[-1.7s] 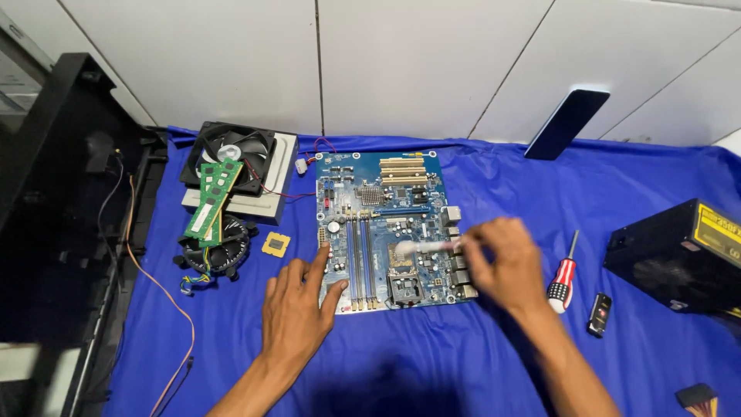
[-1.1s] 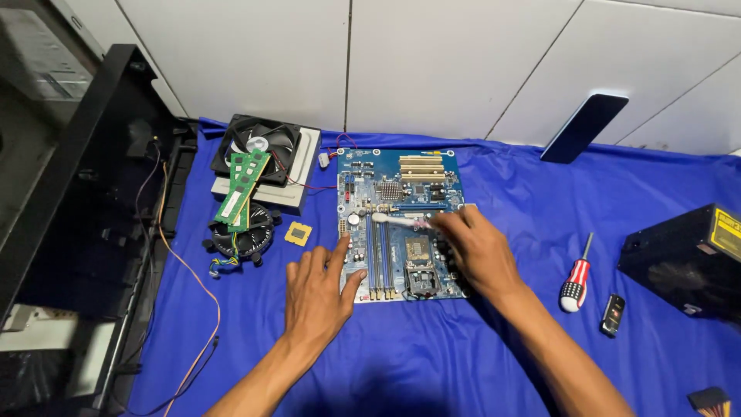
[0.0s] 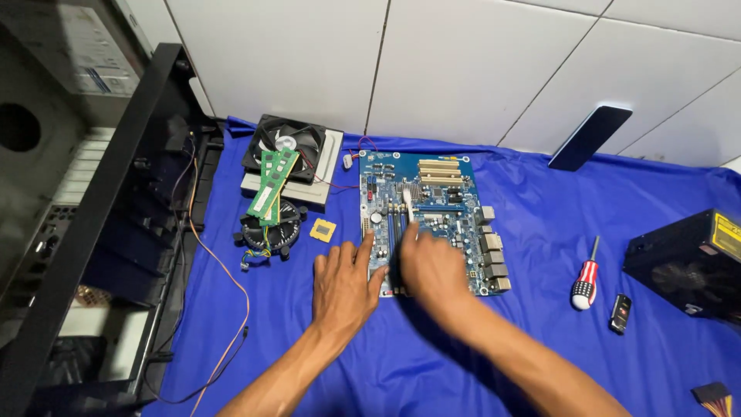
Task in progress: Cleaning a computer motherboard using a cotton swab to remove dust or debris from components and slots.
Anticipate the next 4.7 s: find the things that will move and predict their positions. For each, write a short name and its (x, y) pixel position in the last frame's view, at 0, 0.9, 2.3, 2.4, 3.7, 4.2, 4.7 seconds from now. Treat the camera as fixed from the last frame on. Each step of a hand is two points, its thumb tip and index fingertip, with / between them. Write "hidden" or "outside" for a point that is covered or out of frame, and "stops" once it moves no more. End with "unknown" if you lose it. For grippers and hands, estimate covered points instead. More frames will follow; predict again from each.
white and pink toothbrush: (411, 217) (417, 206) (424, 182) (404, 187) (411, 194) (403, 215) (414, 220)
right hand: (419, 244)/(418, 219) (425, 240)/(425, 219) (428, 202)/(420, 185) (418, 206)/(409, 187) (428, 191)/(420, 186) (422, 206)/(418, 203) (435, 222)/(431, 220)

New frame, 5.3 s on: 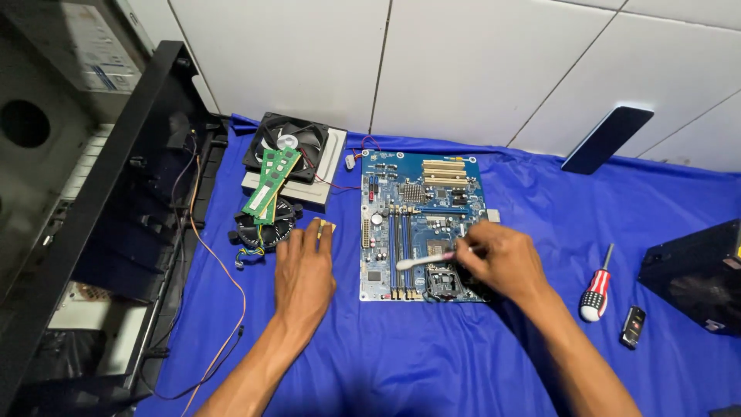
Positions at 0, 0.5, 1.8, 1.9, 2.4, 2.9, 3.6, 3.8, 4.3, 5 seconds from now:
white and pink toothbrush: (442, 257) (461, 258) (468, 256) (480, 247) (471, 255) (474, 255) (485, 255) (469, 249) (478, 243) (483, 245)
gold square CPU chip: (325, 228) (331, 249) stops
left hand: (320, 264)/(328, 225) (331, 264)/(329, 245) (397, 284)/(397, 287) (394, 285)/(398, 288) (393, 291)/(395, 297) (410, 296)/(416, 284) (410, 295)/(399, 291) stops
right hand: (462, 240)/(473, 246) (479, 244)/(491, 251) (505, 239)/(498, 227) (517, 234)/(508, 220) (509, 239)/(498, 224) (509, 238)/(500, 225) (518, 235)/(515, 226) (507, 235)/(504, 228) (514, 233)/(507, 226) (505, 236)/(522, 248)

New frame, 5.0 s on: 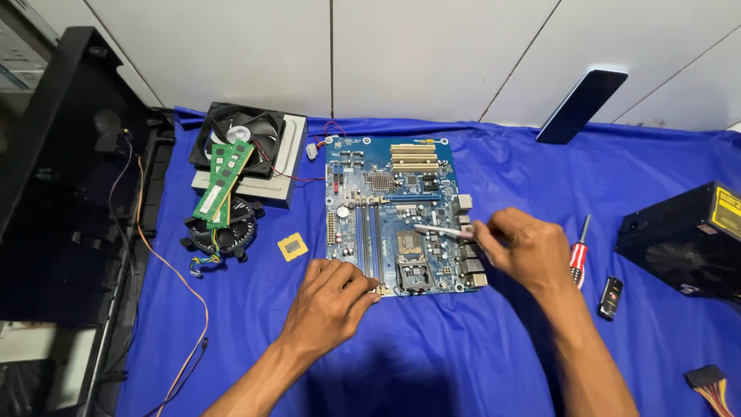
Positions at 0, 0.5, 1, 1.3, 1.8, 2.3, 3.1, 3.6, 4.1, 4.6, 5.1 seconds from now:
white and pink toothbrush: (456, 233) (436, 244) (436, 233) (434, 228) (453, 256) (498, 252) (452, 239) (411, 204) (424, 189) (399, 192) (372, 230)
right hand: (478, 222)/(496, 233) (461, 280)/(448, 256) (442, 275)/(437, 248) (450, 269)/(440, 245) (465, 286)/(459, 266) (514, 265)/(501, 254) (466, 244)/(467, 240) (447, 214)/(416, 202) (457, 208)/(427, 193) (431, 205)/(406, 193) (400, 222)/(374, 219)

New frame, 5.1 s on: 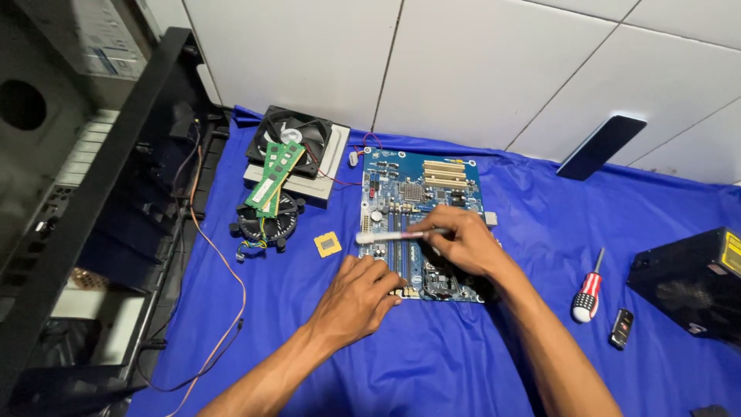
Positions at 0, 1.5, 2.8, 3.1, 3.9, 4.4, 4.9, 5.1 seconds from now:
white and pink toothbrush: (404, 235) (412, 250) (445, 195) (420, 211) (421, 211) (442, 206) (446, 186) (443, 188)
left hand: (399, 298)/(399, 287) (357, 270)/(356, 243) stops
right hand: (431, 231)/(407, 226) (436, 250)/(423, 250) (463, 203)/(459, 198) (436, 245)/(431, 232) (432, 238)/(428, 234) (470, 217)/(452, 208) (467, 187)/(454, 178) (465, 187)/(451, 183)

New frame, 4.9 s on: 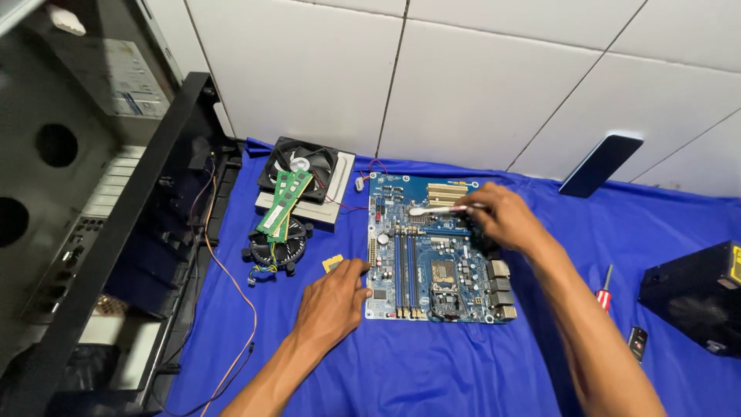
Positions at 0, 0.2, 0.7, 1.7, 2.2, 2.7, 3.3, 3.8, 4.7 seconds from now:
white and pink toothbrush: (452, 208) (449, 211) (464, 214) (453, 205) (415, 222) (405, 206) (392, 222) (401, 204) (455, 208)
right hand: (472, 209)/(459, 201) (470, 209)/(456, 205) (487, 213)/(470, 210) (458, 229)/(460, 222) (432, 241)/(428, 247) (408, 236)/(418, 237) (405, 242)/(404, 236) (407, 223)/(409, 224) (478, 206)/(472, 203)

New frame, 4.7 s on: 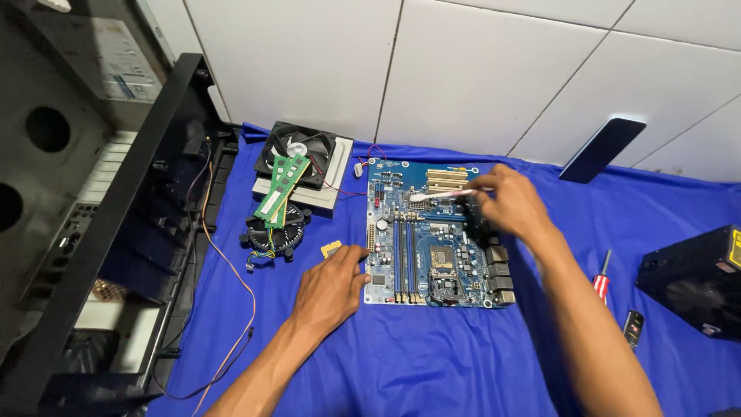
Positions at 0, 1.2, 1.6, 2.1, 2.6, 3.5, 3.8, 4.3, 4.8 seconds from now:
white and pink toothbrush: (454, 193) (482, 252) (483, 254) (491, 257) (490, 253) (485, 241) (484, 241) (488, 259) (473, 260)
left hand: (367, 278)/(366, 256) (369, 279)/(367, 258) (364, 277)/(366, 256) (364, 277)/(367, 263) (365, 275)/(368, 263) (369, 269)/(368, 268) stops
right hand: (477, 192)/(470, 189) (500, 217)/(519, 237) (507, 230)/(522, 242) (523, 227)/(533, 232) (518, 226)/(530, 227) (491, 257)/(504, 259) (482, 259)/(492, 260) (505, 244)/(524, 255) (500, 250)/(515, 270)

